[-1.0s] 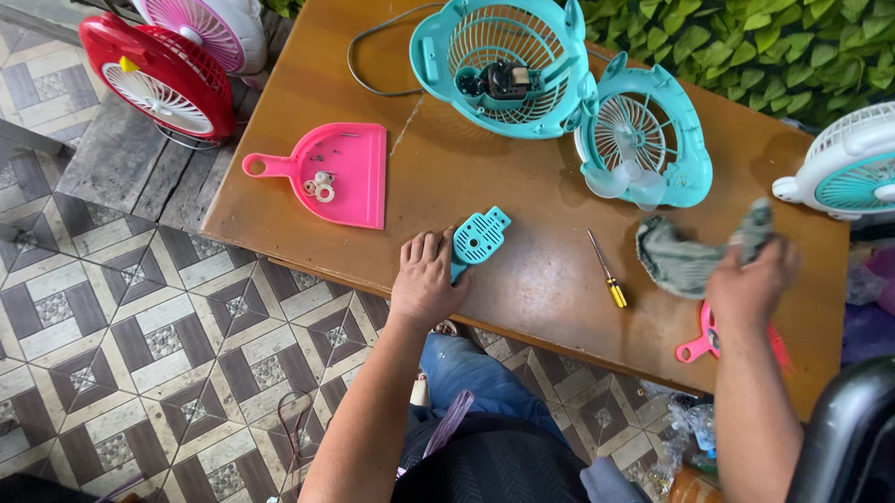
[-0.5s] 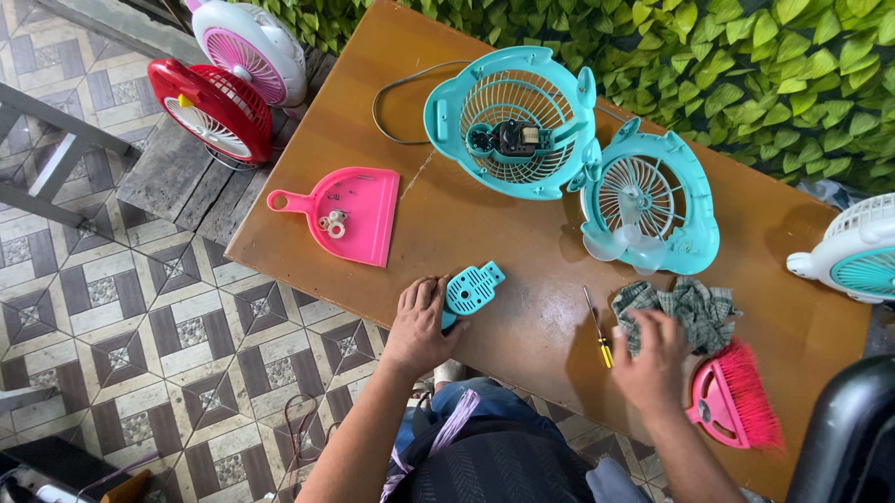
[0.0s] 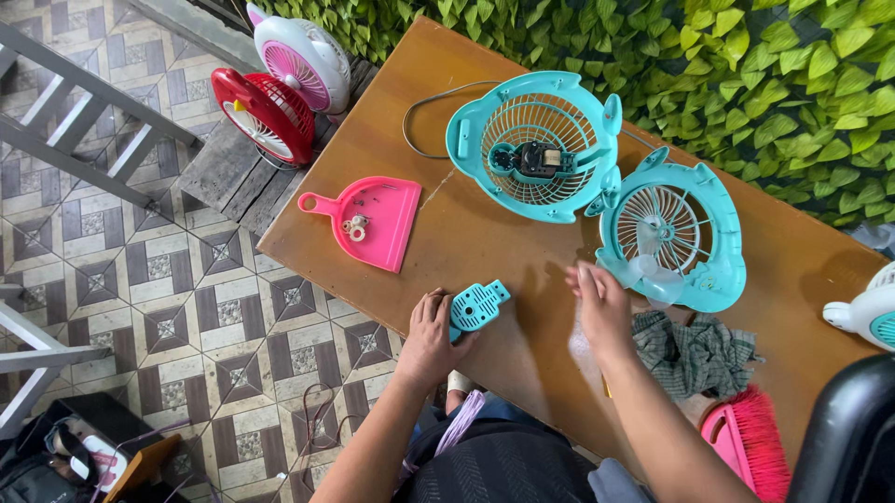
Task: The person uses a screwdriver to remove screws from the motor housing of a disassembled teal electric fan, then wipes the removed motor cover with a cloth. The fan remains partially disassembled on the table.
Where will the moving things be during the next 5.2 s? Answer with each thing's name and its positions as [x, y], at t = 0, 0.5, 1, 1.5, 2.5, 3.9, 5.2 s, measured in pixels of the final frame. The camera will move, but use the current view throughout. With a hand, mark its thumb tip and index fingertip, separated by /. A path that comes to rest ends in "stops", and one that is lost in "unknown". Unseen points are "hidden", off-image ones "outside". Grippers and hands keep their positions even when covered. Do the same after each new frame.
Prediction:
teal slotted motor cover: [475, 307] [450, 308] [508, 242] [524, 225] [516, 230] [506, 232] [506, 232]
teal fan housing with motor and cord: [536, 148] [530, 157] [507, 228] stops
left hand: [474, 334]/[448, 294] [453, 340]/[420, 298] [495, 276]/[475, 221] [511, 252]/[500, 203] [508, 262]/[498, 204] [440, 232]/[431, 197] [351, 184]/[353, 179]
right hand: [580, 270]/[577, 265] [554, 210]/[541, 213] [543, 286]/[531, 290] [558, 362]/[543, 357] [565, 362]/[548, 359] [602, 370]/[607, 361] [593, 374]/[608, 367]

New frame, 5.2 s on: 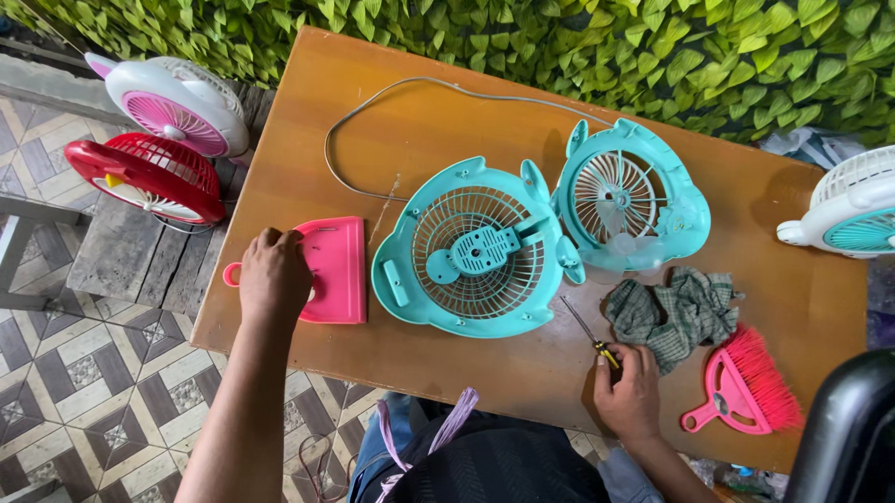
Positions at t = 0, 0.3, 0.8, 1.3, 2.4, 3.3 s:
yellow-handled screwdriver: [596, 342] [597, 344] [602, 347] [806, 331] [510, 217] [490, 229]
left hand: [298, 246]/[298, 239] [311, 247]/[315, 239] [313, 239]/[309, 232] [404, 290]/[421, 284] [473, 273]/[462, 218] [474, 273]/[465, 233]
right hand: [602, 360]/[613, 349] [598, 362]/[610, 351] [606, 363]/[616, 354] [803, 334]/[786, 326] [489, 223]/[501, 216] [480, 237]/[488, 229]

